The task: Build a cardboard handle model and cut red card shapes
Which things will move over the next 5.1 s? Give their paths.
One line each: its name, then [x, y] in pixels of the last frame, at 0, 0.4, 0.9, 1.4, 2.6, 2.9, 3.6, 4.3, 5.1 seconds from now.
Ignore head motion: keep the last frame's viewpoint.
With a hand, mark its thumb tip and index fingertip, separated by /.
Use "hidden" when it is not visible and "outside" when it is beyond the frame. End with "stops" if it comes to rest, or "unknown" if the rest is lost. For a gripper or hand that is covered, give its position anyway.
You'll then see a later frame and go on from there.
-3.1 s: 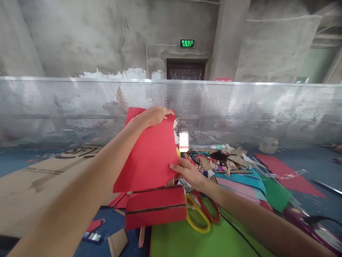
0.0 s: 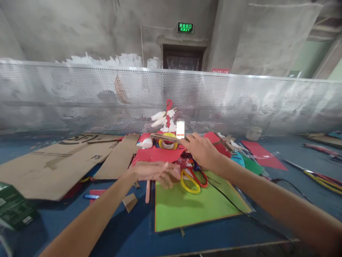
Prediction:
red card sheet: [158, 156] [156, 147] [164, 146] [146, 145] [153, 151] [167, 154] [176, 146] [178, 145] [176, 136]
cardboard handle model with red box base: [206, 145] [192, 149] [175, 158] [143, 166] [148, 178] [163, 183] [172, 183] [172, 183] [174, 172]
scissors with yellow and red handles: [190, 176] [190, 176] [190, 176] [190, 176] [206, 169] [213, 170] stops
left hand: [169, 162]/[180, 168] [159, 136]/[165, 142] [150, 138]/[149, 145] [135, 141]/[135, 136] [141, 143]/[142, 134] [153, 145]/[154, 137] [160, 145]/[161, 136] [164, 158]/[167, 148] [167, 154]/[168, 144]
right hand: [195, 147]/[184, 144] [171, 146]/[167, 143] [148, 151]/[148, 146] [187, 157]/[191, 149] [205, 161]/[205, 157] unknown

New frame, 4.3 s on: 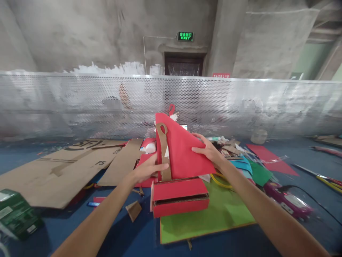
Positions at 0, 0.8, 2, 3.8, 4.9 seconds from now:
red card sheet: [182, 150] [180, 141] [195, 164] [202, 170] [195, 168]
cardboard handle model with red box base: [177, 190] [178, 178] [190, 197] [187, 190] [186, 182]
left hand: [169, 164]/[171, 153] [171, 159]/[172, 149] [183, 173]/[181, 162] [182, 175]/[177, 162] [183, 169]/[183, 164]
right hand: [192, 149]/[192, 134] [197, 149]/[196, 140] [200, 142]/[200, 131] [176, 141]/[181, 141] [178, 144]/[176, 143]

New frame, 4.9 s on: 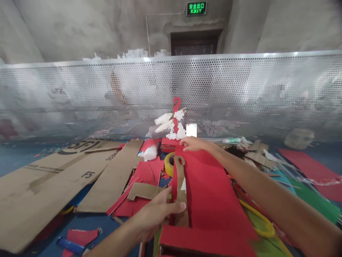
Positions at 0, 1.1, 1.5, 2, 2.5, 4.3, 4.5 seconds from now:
red card sheet: [207, 191] [207, 196] [207, 197] [208, 196] [208, 198] hidden [204, 203]
cardboard handle model with red box base: [195, 228] [188, 227] [186, 226] [190, 230] [186, 228] hidden outside
pink pen: [142, 249] [142, 249] [142, 249] [142, 249] [142, 249] hidden [176, 171]
left hand: [190, 206]/[190, 188] [187, 203]/[185, 186] [187, 201]/[184, 188] [186, 187]/[190, 191] [188, 196]/[190, 188] unknown
right hand: [184, 150]/[181, 148] [177, 165]/[172, 165] [177, 164]/[172, 165] stops

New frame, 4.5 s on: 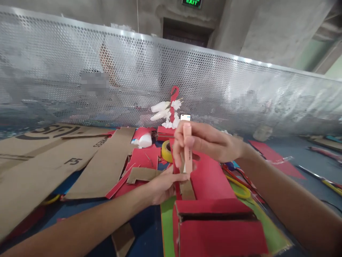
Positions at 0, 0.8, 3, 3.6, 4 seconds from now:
red card sheet: [206, 176] [204, 170] [203, 170] [203, 169] [204, 172]
cardboard handle model with red box base: [208, 218] [202, 205] [201, 205] [203, 205] [203, 209]
pink pen: [188, 148] [189, 179] [179, 187] [179, 188] [180, 192]
left hand: [192, 176]/[190, 170] [190, 176]/[193, 171] [186, 179]/[189, 177] [186, 187]/[185, 183] [186, 174]/[192, 176]
right hand: [183, 140]/[187, 149] [191, 185]/[187, 192] [183, 193]/[184, 194] [182, 193]/[186, 192] [183, 197]/[190, 194]

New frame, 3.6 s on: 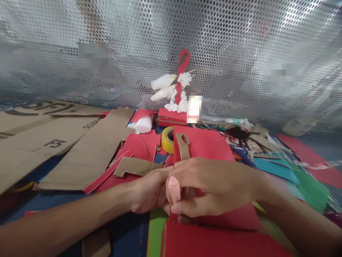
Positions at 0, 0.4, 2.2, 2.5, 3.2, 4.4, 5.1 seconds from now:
red card sheet: [213, 175] [212, 177] hidden [214, 176] hidden [213, 179] [215, 185]
cardboard handle model with red box base: [206, 231] [205, 232] hidden [208, 233] hidden [202, 230] [198, 229]
pink pen: [175, 193] [175, 200] [171, 200] [169, 199] [170, 190] [172, 178] [177, 165]
left hand: [184, 198]/[183, 190] [186, 178]/[195, 177] unknown
right hand: [174, 215]/[181, 213] [174, 225]/[187, 220] [171, 222]/[179, 219] [171, 223]/[177, 218] [170, 209]/[178, 206] [170, 200]/[176, 197] [173, 185]/[179, 182]

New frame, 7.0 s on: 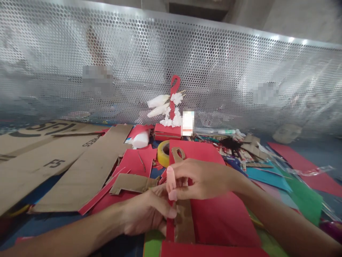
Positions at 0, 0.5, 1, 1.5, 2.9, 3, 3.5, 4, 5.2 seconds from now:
red card sheet: [209, 198] [209, 199] [208, 200] [209, 198] [207, 196] [207, 196] [207, 195] [207, 195] [204, 193]
cardboard handle model with red box base: [188, 236] [189, 238] [188, 238] [188, 237] [188, 236] [188, 236] [188, 234] [188, 233] [186, 226]
pink pen: [172, 181] [171, 182] [170, 180] [172, 177] [170, 170] [170, 170] [170, 165] [169, 164] [174, 153]
left hand: [176, 220]/[185, 197] [186, 224]/[186, 201] [186, 223]/[190, 194] [185, 224]/[190, 197] [187, 224]/[193, 202] [187, 223]/[192, 201] [186, 223]/[192, 199] [185, 224]/[192, 194] [184, 224]/[192, 192]
right hand: [169, 204]/[176, 197] [169, 201]/[175, 197] [168, 201]/[175, 197] [169, 198]/[175, 195] [168, 187]/[176, 185] [168, 186]/[175, 185] [167, 177]/[175, 179] [167, 174]/[176, 177] [170, 157]/[173, 163]

